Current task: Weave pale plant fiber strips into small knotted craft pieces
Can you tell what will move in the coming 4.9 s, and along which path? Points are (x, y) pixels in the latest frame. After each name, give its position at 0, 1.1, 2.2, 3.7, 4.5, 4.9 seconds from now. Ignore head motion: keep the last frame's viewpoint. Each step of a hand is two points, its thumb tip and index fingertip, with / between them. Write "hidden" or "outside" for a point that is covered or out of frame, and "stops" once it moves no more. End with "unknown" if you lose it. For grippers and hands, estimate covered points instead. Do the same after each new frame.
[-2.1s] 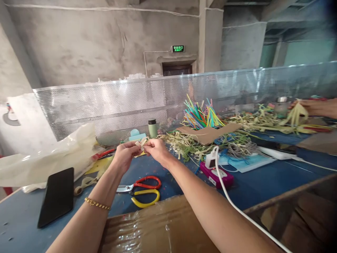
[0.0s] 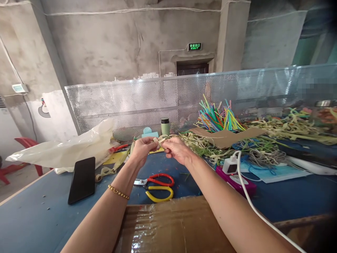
left hand: (162, 143)/(159, 143) (153, 143)/(153, 140) (161, 147)/(160, 144) (162, 150)/(161, 146) (159, 144)/(159, 143) (160, 143)/(158, 144)
right hand: (160, 147)/(164, 147) (155, 141)/(155, 143) (158, 143)/(158, 145) (157, 146)/(160, 146) (160, 137)/(160, 139) (160, 139)/(160, 141)

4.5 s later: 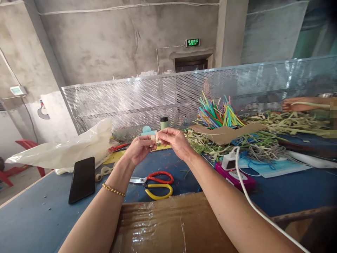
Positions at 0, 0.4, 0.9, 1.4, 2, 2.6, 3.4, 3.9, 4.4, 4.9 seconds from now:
left hand: (158, 142)/(158, 141) (158, 141)/(157, 141) (159, 140)/(159, 140) (156, 140)/(158, 138) (158, 143)/(159, 144) (159, 143)/(159, 143) (160, 146)/(161, 146) (160, 146)/(162, 136) (159, 139)/(155, 142) (159, 141)/(155, 143)
right hand: (158, 135)/(158, 136) (158, 136)/(158, 139) (159, 138)/(160, 141) (159, 138)/(159, 140) (156, 139)/(158, 142) (156, 138)/(158, 142) (157, 142)/(159, 139) (155, 142)/(159, 145) (156, 141)/(160, 143) (158, 138)/(160, 141)

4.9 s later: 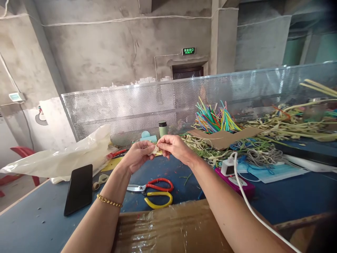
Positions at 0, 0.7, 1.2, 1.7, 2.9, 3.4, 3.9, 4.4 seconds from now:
pale knotted plant fiber strip: (156, 148) (157, 145) (156, 145) (156, 144) stops
left hand: (158, 147)/(153, 150) (158, 143)/(155, 145) (157, 143)/(153, 145) (157, 142)/(151, 145) (162, 146)/(157, 147) (155, 140)/(152, 141) (154, 139)/(153, 141) (156, 142)/(156, 143)
right hand: (156, 145)/(159, 147) (156, 143)/(159, 146) (155, 141)/(157, 144) (156, 142)/(157, 144) (158, 138)/(157, 142) (153, 144)/(159, 149) (159, 147)/(161, 149) (158, 144)/(159, 145)

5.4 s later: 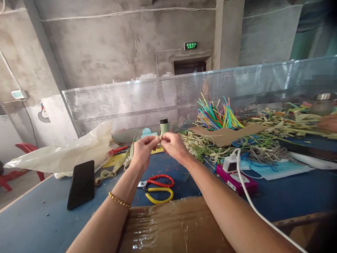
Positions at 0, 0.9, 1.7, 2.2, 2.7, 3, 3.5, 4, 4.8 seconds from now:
pale knotted plant fiber strip: (160, 139) (159, 140) (160, 142) (161, 145) (162, 147) (161, 142) (160, 141) (161, 141) (160, 135)
left hand: (162, 138)/(160, 140) (166, 141)/(162, 147) (168, 146)/(160, 153) (166, 148)/(164, 150) (163, 146)/(160, 147) (162, 145)/(160, 146) (163, 140)/(160, 145) (165, 143)/(163, 146) (161, 138)/(158, 140)
right hand: (160, 141)/(161, 144) (160, 137)/(163, 142) (157, 134)/(161, 142) (156, 140)/(161, 142) (157, 139)/(160, 142) (158, 133)/(161, 140) (159, 137)/(163, 142) (161, 134)/(163, 140) (157, 138)/(157, 137)

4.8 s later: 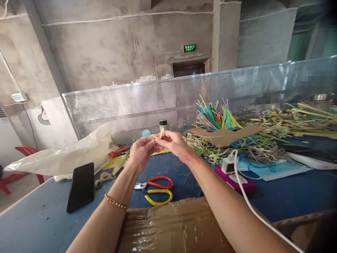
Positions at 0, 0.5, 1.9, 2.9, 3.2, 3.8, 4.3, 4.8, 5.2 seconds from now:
pale knotted plant fiber strip: (158, 137) (157, 137) (157, 135) (155, 138) (160, 144) (160, 143) (158, 142) (159, 144) (163, 150)
left hand: (159, 140)/(157, 141) (159, 140)/(157, 143) (158, 141)/(158, 144) (158, 140)/(157, 148) (162, 146)/(162, 151) (164, 143)/(160, 147) (162, 143)/(161, 144) (161, 144)/(161, 146) (165, 149)/(163, 151)
right hand: (155, 140)/(155, 139) (155, 139)/(157, 139) (155, 139)/(155, 138) (160, 141)/(162, 141) (159, 138)/(162, 143) (160, 137)/(162, 142) (159, 136)/(162, 142) (161, 136)/(163, 141) (159, 143)/(161, 145)

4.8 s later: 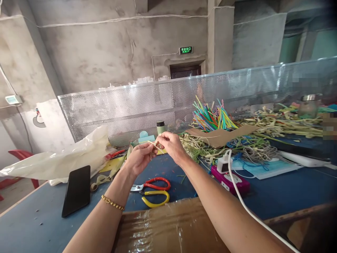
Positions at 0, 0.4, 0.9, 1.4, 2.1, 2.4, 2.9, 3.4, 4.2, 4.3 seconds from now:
pale knotted plant fiber strip: (155, 145) (159, 151) (159, 152) (160, 152) (157, 143) (155, 141) (153, 144) (154, 140) stops
left hand: (157, 145)/(157, 147) (161, 150)/(159, 152) (161, 149)/(158, 151) (161, 149)/(159, 151) (160, 147)/(157, 151) (158, 145)/(156, 149) (154, 146)/(156, 149) (158, 146)/(154, 147) (151, 144)/(151, 144) (150, 144)/(150, 144)
right hand: (158, 137)/(159, 143) (155, 144)/(157, 146) (155, 141)/(158, 144) (156, 137)/(159, 142) (157, 142)/(160, 147) (155, 144)/(156, 147) (157, 142)/(156, 147) (157, 141)/(157, 144) (155, 142)/(155, 148) (154, 143)/(155, 149)

